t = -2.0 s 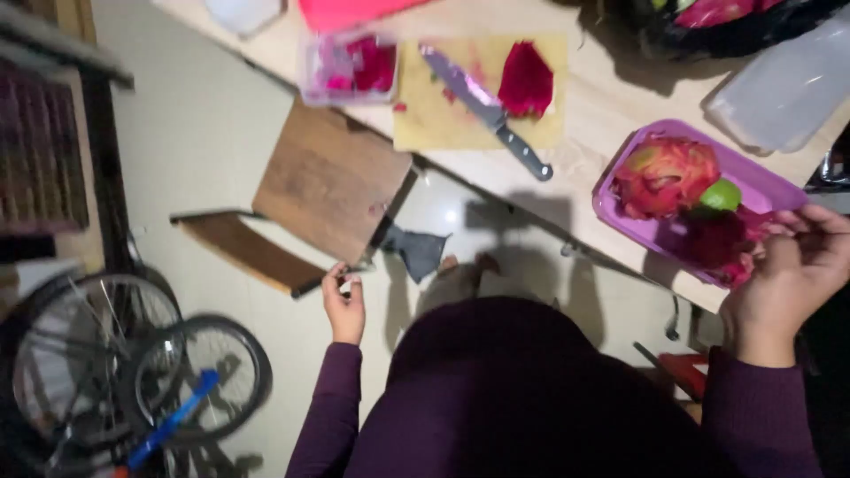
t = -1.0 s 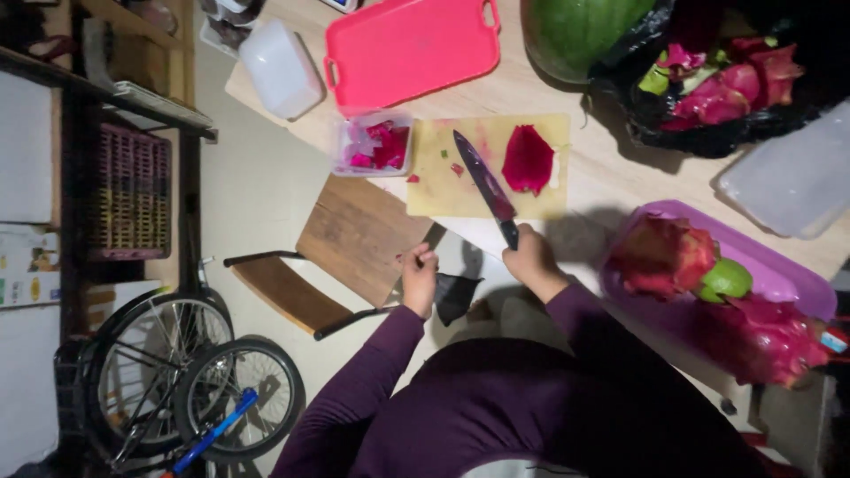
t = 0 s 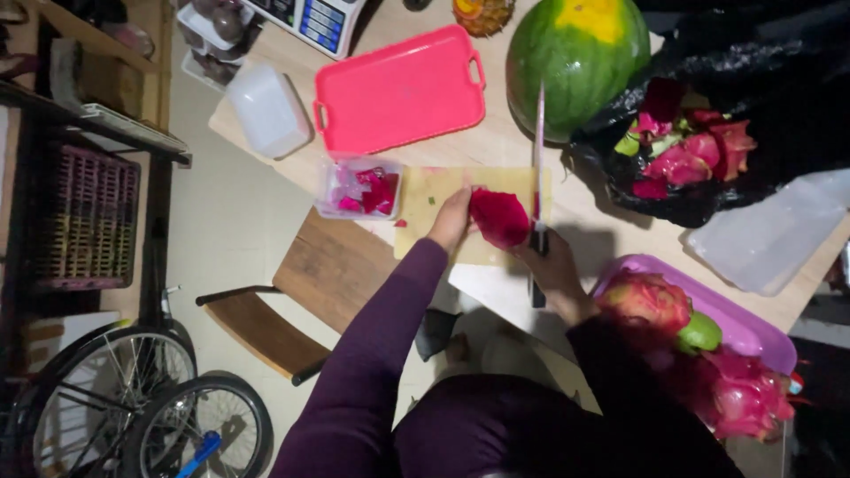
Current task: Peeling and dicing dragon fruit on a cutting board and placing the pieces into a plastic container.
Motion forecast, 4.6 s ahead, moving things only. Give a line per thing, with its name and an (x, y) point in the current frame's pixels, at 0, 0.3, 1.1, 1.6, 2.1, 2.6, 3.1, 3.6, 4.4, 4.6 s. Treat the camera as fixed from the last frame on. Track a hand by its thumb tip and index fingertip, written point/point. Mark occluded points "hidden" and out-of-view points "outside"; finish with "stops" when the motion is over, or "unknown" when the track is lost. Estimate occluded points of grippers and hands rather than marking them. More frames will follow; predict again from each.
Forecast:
black-handled kitchen knife: (539, 199) (534, 201) (526, 219) (575, 187) (520, 194) (521, 194) (523, 196) (527, 200) (523, 216) (505, 221)
cut dragon fruit wedge: (499, 218) (485, 225) (444, 229) (472, 276) (439, 289) (431, 277) (439, 276) (436, 282) (428, 286) (431, 291)
left hand: (473, 184)/(484, 188) (448, 208)/(458, 191) (411, 210)/(447, 207) (439, 242)/(477, 257) (389, 247)/(442, 263) (375, 256)/(419, 250) (389, 249)/(412, 228) (388, 250)/(416, 241) (378, 269)/(406, 237) (386, 277)/(411, 239)
right hand: (514, 245)/(527, 247) (495, 257)/(512, 259) (496, 294)/(507, 293) (521, 257)/(533, 257) (477, 265)/(495, 264) (473, 260)/(492, 258) (487, 267)/(500, 263) (487, 275)/(500, 271) (474, 287)/(498, 278) (475, 301)/(491, 287)

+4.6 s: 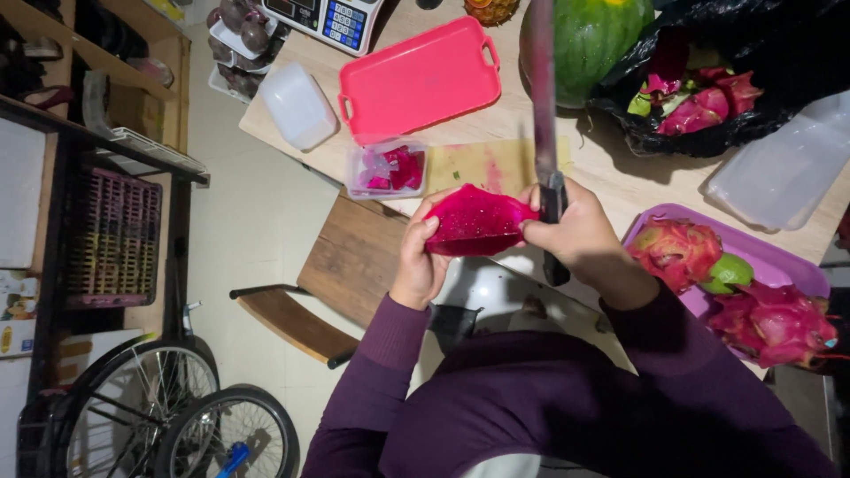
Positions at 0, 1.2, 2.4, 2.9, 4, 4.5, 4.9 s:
black-handled kitchen knife: (546, 143) (558, 146) (576, 231) (566, 242) (541, 241) (539, 219) (537, 202)
cut dragon fruit wedge: (478, 222) (477, 230) (449, 224) (451, 226) (436, 230) (387, 228) (379, 222)
left hand: (437, 211)/(454, 182) (425, 201)/(472, 211) (409, 210)/(440, 195) (409, 208)/(438, 198) (391, 215)/(427, 207) (338, 230)/(368, 229) (340, 238)/(365, 221)
right hand: (521, 227)/(535, 209) (521, 219)/(537, 206) (660, 267)/(644, 231) (660, 271)/(623, 238) (650, 262)/(587, 232) unknown

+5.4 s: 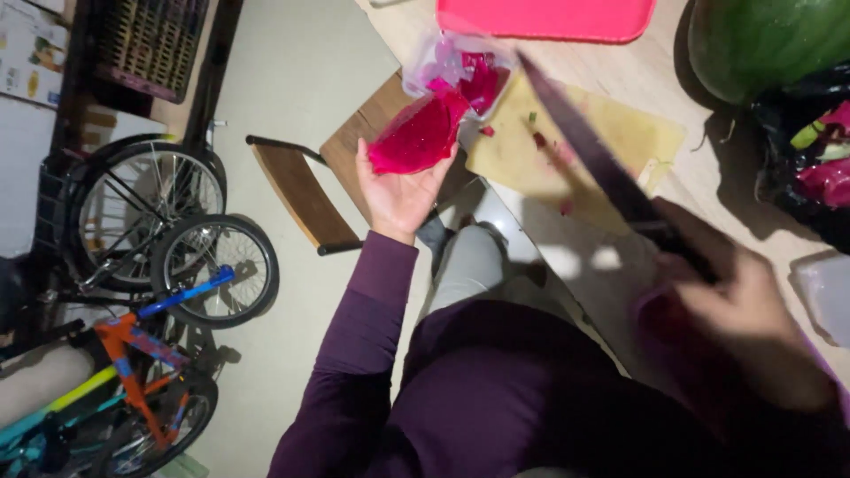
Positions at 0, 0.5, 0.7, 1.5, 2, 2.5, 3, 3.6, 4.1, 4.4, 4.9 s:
black-handled kitchen knife: (614, 179) (515, 118) (489, 103) (479, 101) (484, 110) (482, 100) (478, 96) (483, 105) (469, 120) (470, 125) (474, 127)
cut dragon fruit wedge: (418, 131) (411, 51) (404, 35) (399, 37) (404, 44) (401, 36) (409, 42) (399, 58) (406, 51) (405, 51) (408, 61)
left hand: (362, 139)/(409, 117) (380, 57)/(405, 40) (374, 38)/(401, 26) (368, 35)/(391, 27) (381, 32)/(399, 36) (366, 44)/(393, 20) (376, 50)/(403, 36) (372, 51)/(393, 51) (375, 62)/(391, 48) (379, 63)/(392, 46) (386, 59)/(395, 54)
right hand: (662, 269)/(662, 203) (559, 182)/(552, 140) (521, 151)/(521, 124) (507, 144)/(495, 110) (503, 160)/(497, 133) (527, 163)/(517, 125) (522, 157)/(510, 118) (510, 156)/(502, 118) (507, 164)/(502, 150) (501, 165)/(497, 153) (496, 161)/(489, 152)

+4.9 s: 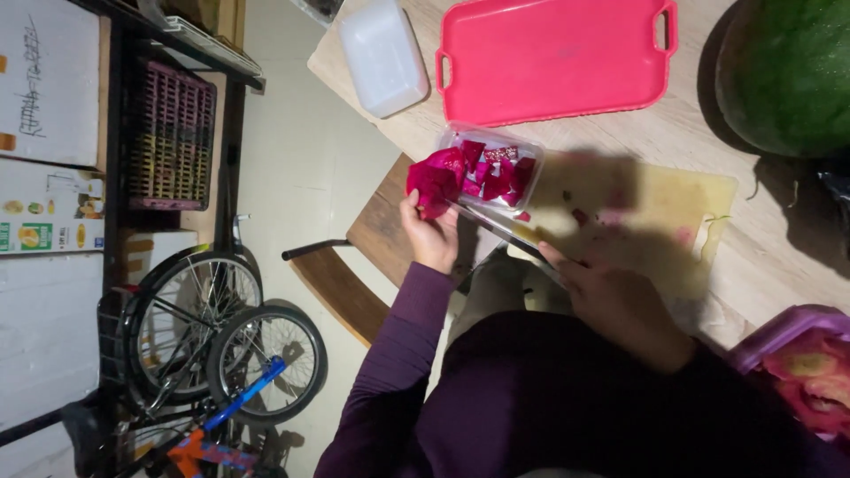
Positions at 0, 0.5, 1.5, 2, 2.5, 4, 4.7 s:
black-handled kitchen knife: (526, 247) (532, 226) (527, 204) (511, 226) (515, 241) (590, 201) (521, 238)
cut dragon fruit wedge: (437, 181) (432, 183) (419, 187) (440, 174) (444, 186) (395, 196) (434, 165)
left hand: (416, 187)/(421, 175) (419, 188)/(423, 191) (377, 200)/(408, 172) (395, 186)/(421, 169) (414, 190)/(432, 187) (357, 209)/(378, 186) (390, 178)/(418, 156)
right hand: (559, 282)/(546, 267) (577, 270)/(560, 235) (578, 251)/(560, 217) (565, 268)/(541, 234) (557, 280)/(546, 267) (576, 260)/(565, 199) (592, 287)/(572, 251)

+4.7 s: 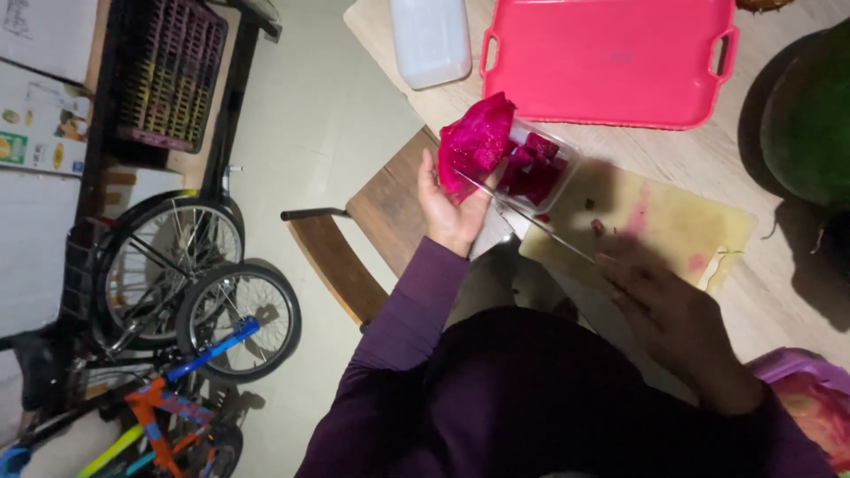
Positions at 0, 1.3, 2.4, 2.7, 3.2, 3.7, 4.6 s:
black-handled kitchen knife: (551, 236) (556, 248) (585, 199) (609, 209) outside (805, 315) (671, 260)
cut dragon fruit wedge: (475, 146) (467, 154) (427, 157) (431, 167) (725, 240) hidden hidden
left hand: (428, 150)/(460, 133) (442, 153)/(453, 151) (397, 159)/(411, 144) (401, 165)/(416, 149) (717, 296)/(714, 209) outside (463, 151)/(459, 161)
right hand: (616, 297)/(601, 258) (581, 312)/(574, 255) (640, 240)/(649, 254) (609, 244)/(604, 215) outside outside (586, 243)/(578, 229)

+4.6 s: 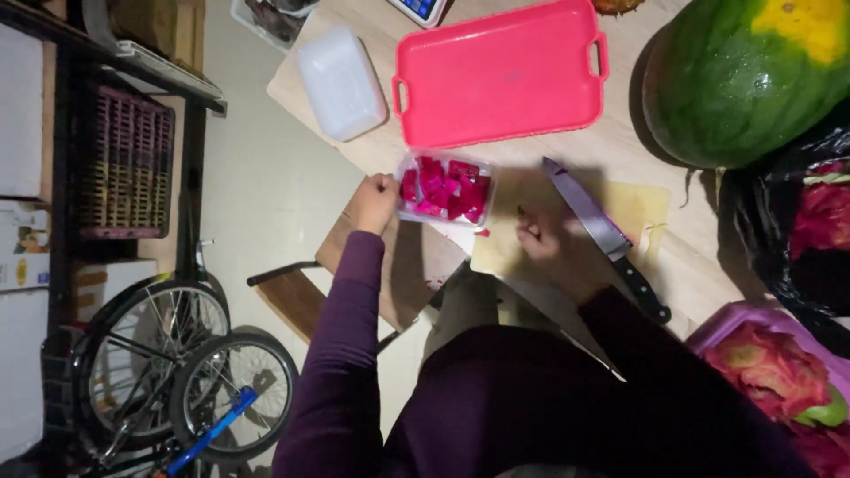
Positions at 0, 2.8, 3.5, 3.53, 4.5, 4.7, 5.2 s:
clear plastic container of diced fruit: (445, 190) (426, 193) (436, 186) (436, 186) (423, 189) stops
clear plastic lid: hidden (449, 133) (509, 124) (507, 124) (426, 187) stops
left hand: (395, 183)/(396, 192) (393, 223)/(374, 212) (399, 174)/(379, 160) (396, 176)/(383, 164) (381, 210)/(373, 199) (392, 217)/(381, 200) (391, 220)/(376, 200)
right hand: (530, 242)/(521, 230) (478, 142)/(447, 124) (514, 197)/(538, 104) (512, 198)/(536, 105) (453, 232)/(428, 169) (458, 238)/(433, 176) (458, 230)/(439, 173)

